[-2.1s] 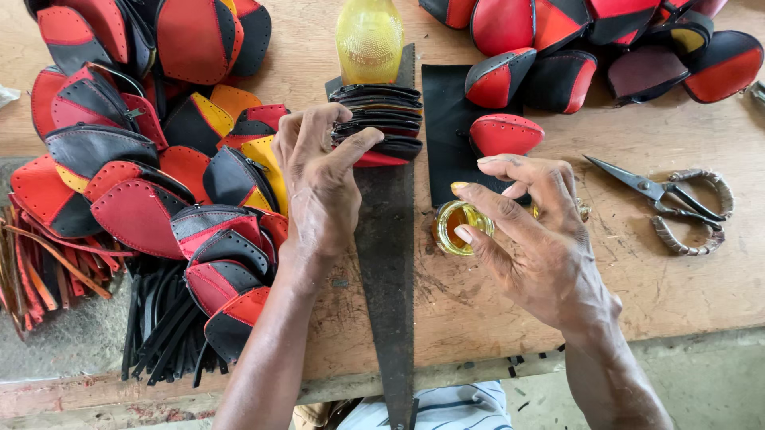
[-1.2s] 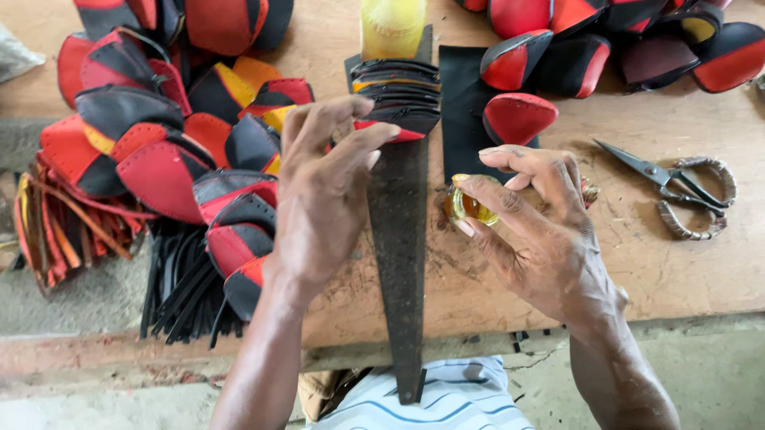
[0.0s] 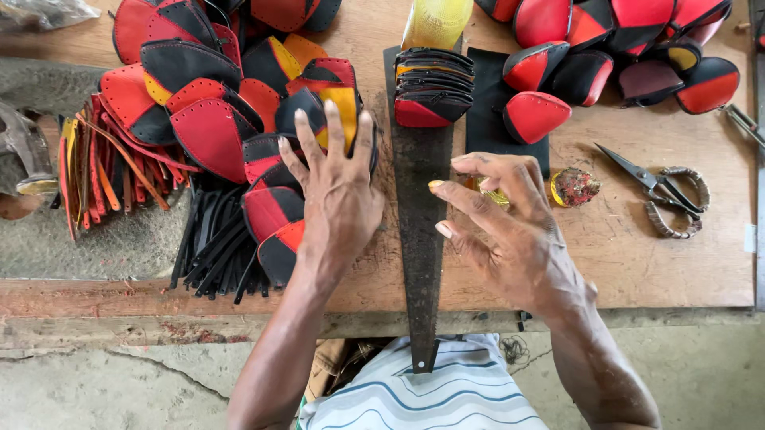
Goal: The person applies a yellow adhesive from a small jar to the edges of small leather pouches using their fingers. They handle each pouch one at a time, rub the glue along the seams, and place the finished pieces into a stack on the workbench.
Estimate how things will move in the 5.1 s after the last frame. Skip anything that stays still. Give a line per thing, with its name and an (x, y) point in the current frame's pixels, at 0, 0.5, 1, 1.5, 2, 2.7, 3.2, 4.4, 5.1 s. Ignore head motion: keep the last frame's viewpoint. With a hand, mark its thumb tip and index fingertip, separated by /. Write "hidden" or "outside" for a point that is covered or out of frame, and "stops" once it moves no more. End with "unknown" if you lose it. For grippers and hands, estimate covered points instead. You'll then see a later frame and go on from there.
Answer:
yellow and black leather pouch: (339, 116) (347, 128) (389, 118) (408, 168) (434, 208) (445, 175) (450, 198) (431, 235) (435, 224)
left hand: (367, 189)/(362, 114) (370, 159)/(327, 109) (372, 142)/(369, 126) (403, 178)/(406, 151) (430, 205)/(439, 180) (451, 172)/(442, 113) (447, 195)/(448, 160) (437, 239)/(442, 221) (442, 225)/(447, 207)
right hand: (444, 226)/(436, 186) (449, 225)/(445, 186) (474, 215)/(472, 176) (508, 226)/(498, 178) (520, 225)/(520, 187) (530, 223)/(534, 177) (524, 225)/(529, 184) (487, 286)/(495, 212) (484, 257)/(480, 248)

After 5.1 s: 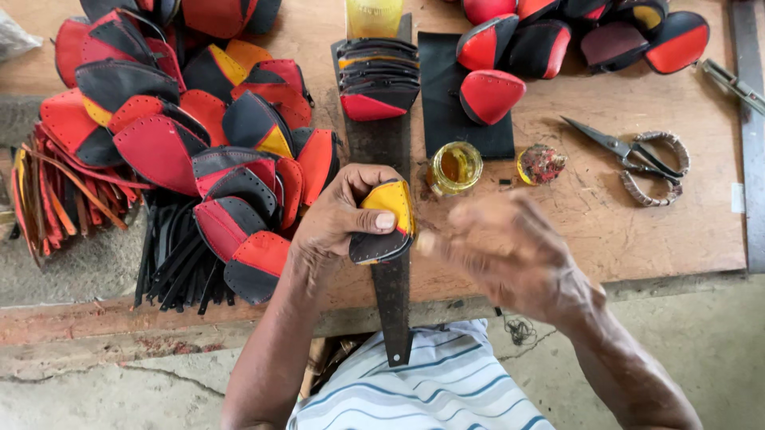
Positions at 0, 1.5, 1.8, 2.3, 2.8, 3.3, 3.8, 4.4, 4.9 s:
yellow and black leather pouch: (382, 222) (394, 239) (391, 245) (396, 254) (392, 235) (384, 216) (377, 207) (373, 203) (374, 229)
left hand: (391, 222)/(400, 203) (398, 239)/(412, 220) (394, 253)/(405, 228) (404, 265)/(416, 243) (398, 239)/(413, 216) (391, 210)/(400, 191) (382, 195)/(393, 179) (376, 191)/(386, 175) (379, 233)/(394, 212)
right hand: (440, 251)/(423, 245) (488, 213)/(474, 165) (526, 196)/(565, 156) (461, 309)/(423, 208) (465, 309)/(420, 207) (426, 281)/(413, 210) (433, 230)/(401, 215) (438, 263)/(385, 252) (430, 227)/(409, 203)

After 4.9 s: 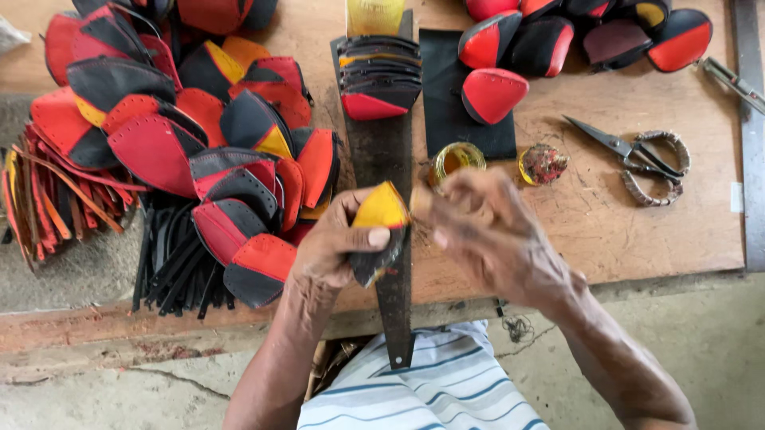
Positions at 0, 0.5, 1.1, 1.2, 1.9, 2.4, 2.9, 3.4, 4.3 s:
yellow and black leather pouch: (379, 232) (382, 231) (379, 191) (383, 192) (387, 194) (400, 194) (395, 192) (392, 194) (386, 175)
left hand: (384, 237)/(399, 215) (385, 231)/(407, 205) (369, 183)/(386, 168) (384, 193)/(401, 168) (384, 190)/(401, 163) (396, 194)/(407, 173) (390, 192)/(402, 173) (392, 194)/(406, 171) (383, 180)/(394, 168)
right hand: (435, 230)/(416, 207) (425, 259)/(406, 204) (424, 235)/(416, 188) (433, 228)/(424, 175) (446, 227)/(401, 217) (474, 225)/(469, 176) (486, 218)/(487, 189) (454, 285)/(454, 181) (447, 217)/(438, 176)

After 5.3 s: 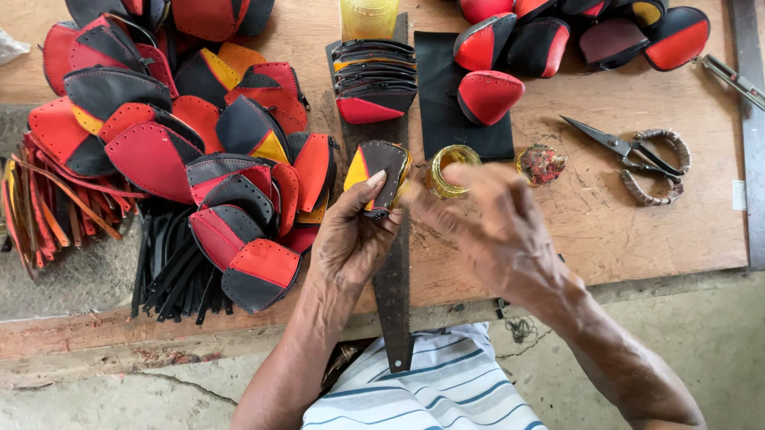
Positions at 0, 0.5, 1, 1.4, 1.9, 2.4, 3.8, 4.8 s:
yellow and black leather pouch: (377, 177) (380, 182) (389, 198) (368, 236) (370, 244) (369, 242) (366, 224) (366, 203)
left hand: (373, 181)/(379, 167) (377, 185)/(390, 169) (383, 196)/(393, 171) (375, 224)/(396, 206) (381, 230)/(402, 216) (379, 230)/(399, 217) (364, 216)/(384, 188) (363, 204)/(369, 169)
right hand: (462, 213)/(409, 200) (427, 217)/(390, 209) (471, 195)/(476, 143) (445, 243)/(429, 199) (447, 228)/(424, 203) (449, 231)/(431, 222) (462, 217)/(414, 210) (474, 209)/(416, 188)

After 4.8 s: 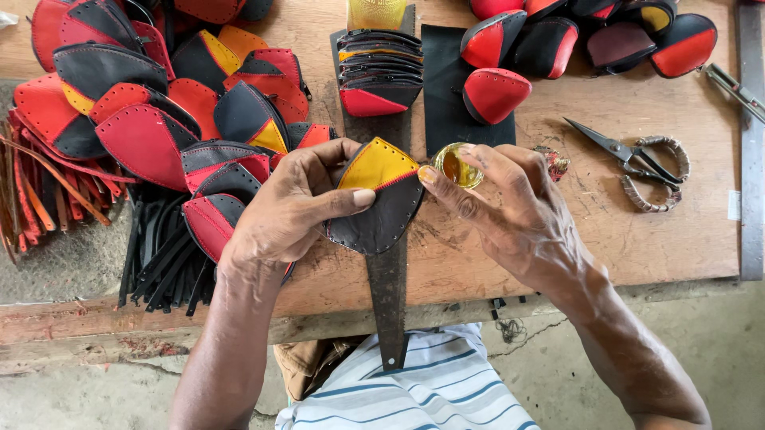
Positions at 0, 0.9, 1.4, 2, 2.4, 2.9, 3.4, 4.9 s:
yellow and black leather pouch: (374, 196) (374, 186) (366, 170) (361, 159) (362, 158) (362, 147) (362, 143) (385, 174)
left hand: (371, 197)/(377, 160) (370, 187)/(369, 147) (359, 172)/(358, 128) (356, 162)/(348, 127) (358, 161)/(347, 123) (356, 151)/(346, 121) (358, 146)/(347, 114) (363, 182)/(359, 172)
right hand: (482, 206)/(427, 182) (457, 205)/(424, 184) (462, 214)/(412, 218) (465, 211)/(412, 199) (460, 206)/(427, 182) (454, 205)/(405, 194) (453, 213)/(409, 178) (500, 221)/(480, 172)

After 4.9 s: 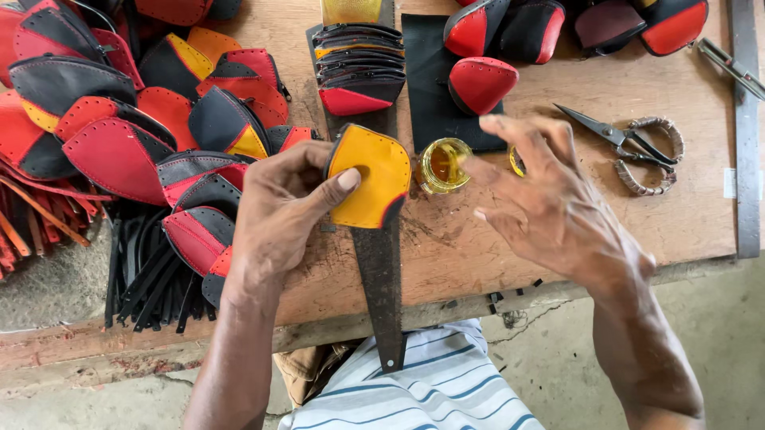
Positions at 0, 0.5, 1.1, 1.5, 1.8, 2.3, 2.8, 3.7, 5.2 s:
yellow and black leather pouch: (367, 177) (366, 204) (365, 221) (364, 221) (364, 221) (365, 215) (356, 201) (358, 194) (333, 164)
left hand: (345, 186)/(341, 175) (377, 200)/(380, 173) (377, 218)/(381, 189) (377, 216)/(382, 187) (377, 215)/(380, 189) (371, 212)/(372, 184) (353, 197)/(350, 165) (351, 197)/(341, 154) (330, 168)/(323, 124)
right hand: (487, 217)/(464, 170) (465, 249)/(465, 185) (446, 246)/(430, 192) (447, 244)/(430, 195) (447, 263)/(441, 192) (435, 266)/(418, 185) (439, 275)/(419, 203) (428, 246)/(405, 178) (447, 217)/(394, 193)

